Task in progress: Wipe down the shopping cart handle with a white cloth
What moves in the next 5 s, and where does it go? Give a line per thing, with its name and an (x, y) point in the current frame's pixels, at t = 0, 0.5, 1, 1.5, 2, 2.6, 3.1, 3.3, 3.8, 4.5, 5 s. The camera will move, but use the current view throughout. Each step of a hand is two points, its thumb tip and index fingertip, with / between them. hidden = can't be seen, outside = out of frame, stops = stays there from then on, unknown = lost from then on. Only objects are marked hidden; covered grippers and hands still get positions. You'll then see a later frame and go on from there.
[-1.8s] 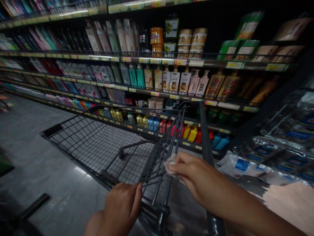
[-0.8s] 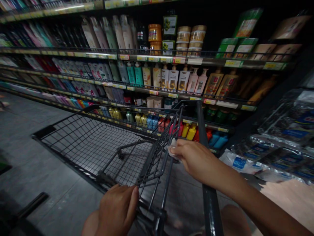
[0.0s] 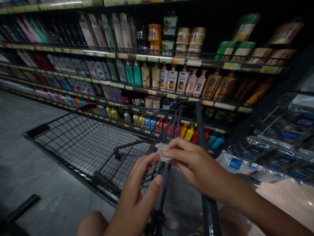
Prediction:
white cloth: (163, 152) (171, 141) (174, 134) (172, 162) (169, 133) (177, 127) (176, 122) (178, 133) (173, 153) (178, 135) (177, 122)
left hand: (158, 178)/(157, 157) (167, 183)/(164, 153) (168, 179)/(170, 171) (169, 180)/(169, 178) (168, 180)/(167, 180) (168, 181)/(165, 186) (169, 179)/(166, 185) (169, 180)/(167, 185) (168, 181)/(167, 184) (168, 182)/(166, 185) (168, 182)/(166, 187)
right hand: (175, 161)/(161, 163) (179, 145)/(171, 146) (179, 136)/(174, 139) (175, 165)/(172, 172) (177, 137)/(168, 139) (181, 128)/(175, 132) (181, 128)/(177, 131) (180, 134)/(178, 139) (177, 157)/(175, 165) (181, 136)/(176, 141) (183, 125)/(179, 129)

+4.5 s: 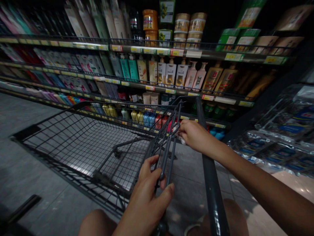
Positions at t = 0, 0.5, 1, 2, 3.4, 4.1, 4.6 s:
white cloth: (179, 132) (178, 119) (176, 116) (221, 187) (199, 118) (206, 173) (201, 216)
dark wire shopping cart: (122, 148) (123, 147) (121, 151) (119, 154) stops
left hand: (169, 183)/(168, 186) (170, 184)/(167, 188) (170, 182)/(166, 188) (169, 184)/(166, 184) (170, 186)/(165, 188) (170, 189)/(163, 193) (170, 189)/(163, 194)
right hand: (182, 133)/(176, 139) (183, 122)/(179, 125) (181, 120)/(177, 123) (230, 188)/(210, 181) (206, 118)/(194, 117) (222, 183)/(198, 172) (220, 213)/(197, 209)

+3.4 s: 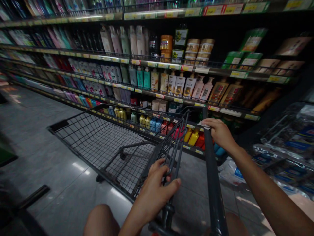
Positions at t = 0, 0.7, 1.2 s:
white cloth: (204, 125) (209, 169) (203, 198)
right hand: (211, 126)/(200, 124) (222, 179)/(202, 167) (218, 199)/(200, 190)

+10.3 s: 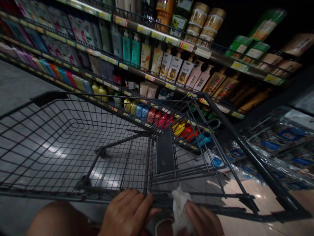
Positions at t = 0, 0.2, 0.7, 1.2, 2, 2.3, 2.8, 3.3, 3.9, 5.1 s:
white cloth: (181, 208) (173, 194) (188, 161) (192, 158) (199, 161) (186, 160) (186, 167) (196, 158) (176, 170) (159, 168)
dark wire shopping cart: (132, 151) (132, 147) (128, 141) (124, 139) (134, 135) (134, 135) (138, 134) (140, 134) (138, 135) (131, 134)
left hand: (156, 207)/(153, 201) (160, 196)/(156, 194) (171, 163)/(164, 166) (148, 161)/(147, 155) (149, 160)/(146, 155) (148, 160)/(145, 156) (149, 159)/(146, 155) (152, 160)/(148, 155) (153, 161)/(149, 155) (135, 165)/(131, 160)
right hand: (184, 220)/(179, 204) (184, 205)/(175, 189) (196, 169)/(189, 159) (191, 158)/(194, 157) (194, 165)/(200, 159) (187, 165)/(190, 155) (185, 174)/(190, 164) (193, 162)/(197, 157) (176, 172)/(176, 167) (160, 172)/(159, 164)

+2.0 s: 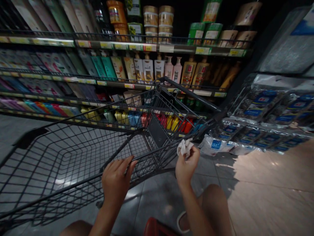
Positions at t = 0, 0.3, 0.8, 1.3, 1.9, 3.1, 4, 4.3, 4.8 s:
white cloth: (184, 148) (173, 151) (177, 158) (185, 147) (173, 163) (150, 166) (151, 166) (150, 167) (147, 168)
dark wire shopping cart: (116, 144) (117, 144) (120, 142) (122, 142) (120, 143) (115, 144) (110, 152) (112, 151) (109, 154)
left hand: (135, 162)/(133, 158) (135, 162)/(133, 159) (136, 161)/(133, 158) (140, 161)/(136, 158) (140, 161)/(136, 158) (124, 169)/(121, 167) (128, 171)/(126, 167) stops
right hand: (181, 153)/(185, 146) (175, 155)/(175, 146) (178, 163)/(180, 154) (183, 151)/(185, 145) (172, 165)/(172, 160) (153, 169)/(148, 163) (148, 165)/(151, 163) (150, 168)/(150, 169) (146, 169)/(148, 165)

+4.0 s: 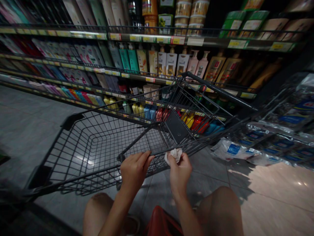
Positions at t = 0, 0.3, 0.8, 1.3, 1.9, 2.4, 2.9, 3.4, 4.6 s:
white cloth: (173, 156) (171, 157) (169, 157) (166, 159) (165, 167) (160, 161) (156, 170) (161, 162) (160, 167)
left hand: (153, 156)/(150, 153) (154, 156)/(151, 153) (154, 156)/(151, 154) (155, 156)/(151, 154) (153, 159)/(151, 155) (128, 164)/(127, 162) (128, 164)/(128, 162) (129, 164)/(128, 163) (132, 166)/(131, 164)
right hand: (170, 154)/(172, 154) (171, 158)/(171, 158) (168, 158)/(169, 154) (165, 158)/(164, 157) (168, 169)/(164, 165) (158, 161)/(158, 158) (156, 169)/(155, 168) (158, 164)/(161, 162) (155, 169)/(156, 163)

